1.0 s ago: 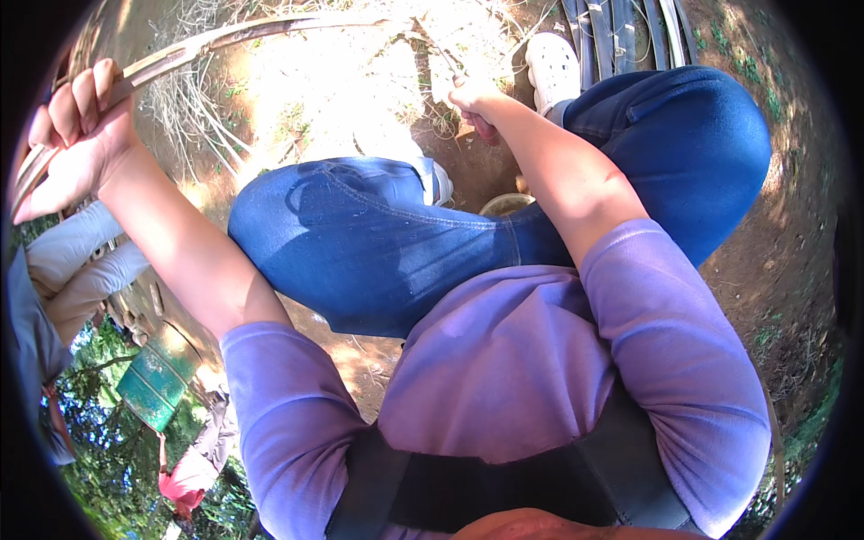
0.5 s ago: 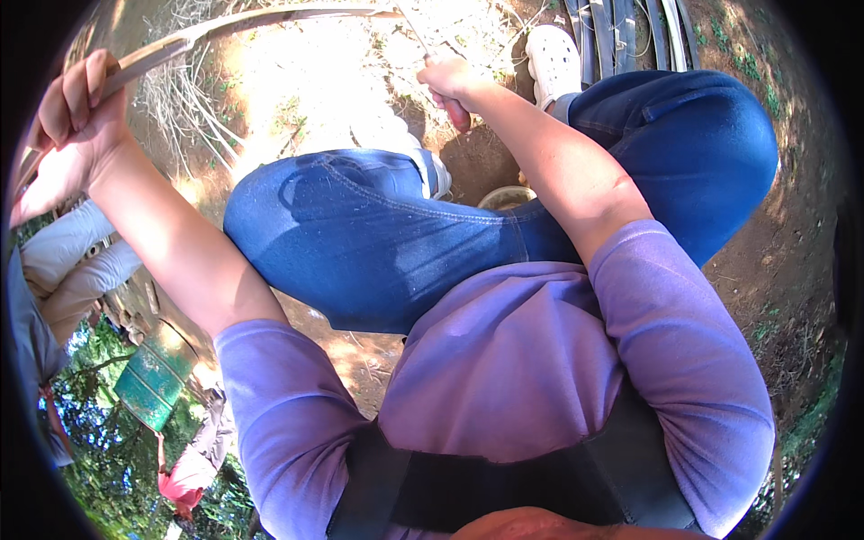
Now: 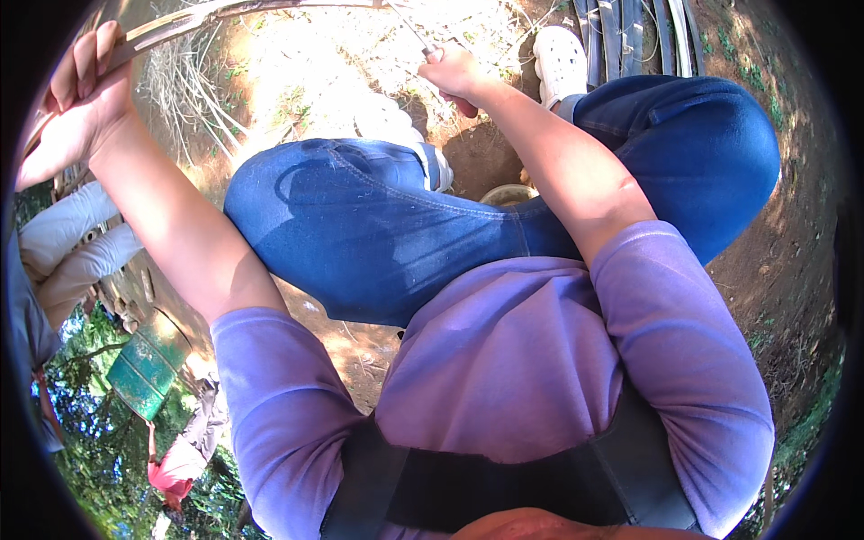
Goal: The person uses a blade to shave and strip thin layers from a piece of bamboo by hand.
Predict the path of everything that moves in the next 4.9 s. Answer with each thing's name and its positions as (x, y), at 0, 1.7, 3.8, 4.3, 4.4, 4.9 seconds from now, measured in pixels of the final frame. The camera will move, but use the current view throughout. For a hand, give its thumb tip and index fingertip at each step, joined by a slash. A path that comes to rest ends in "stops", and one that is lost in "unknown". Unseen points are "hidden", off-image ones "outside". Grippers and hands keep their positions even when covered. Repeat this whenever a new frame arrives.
long bamboo strip: hidden (175, 17) hidden hidden hidden (159, 24)
knife with wooden handle: (427, 47) (429, 54) (431, 44) (437, 45) (466, 59) (461, 56)
right hand: (436, 73)/(440, 84) (426, 72)/(432, 84) (433, 70)/(441, 81) (439, 75)/(446, 79) (456, 79)/(462, 86) (458, 83)/(460, 87)

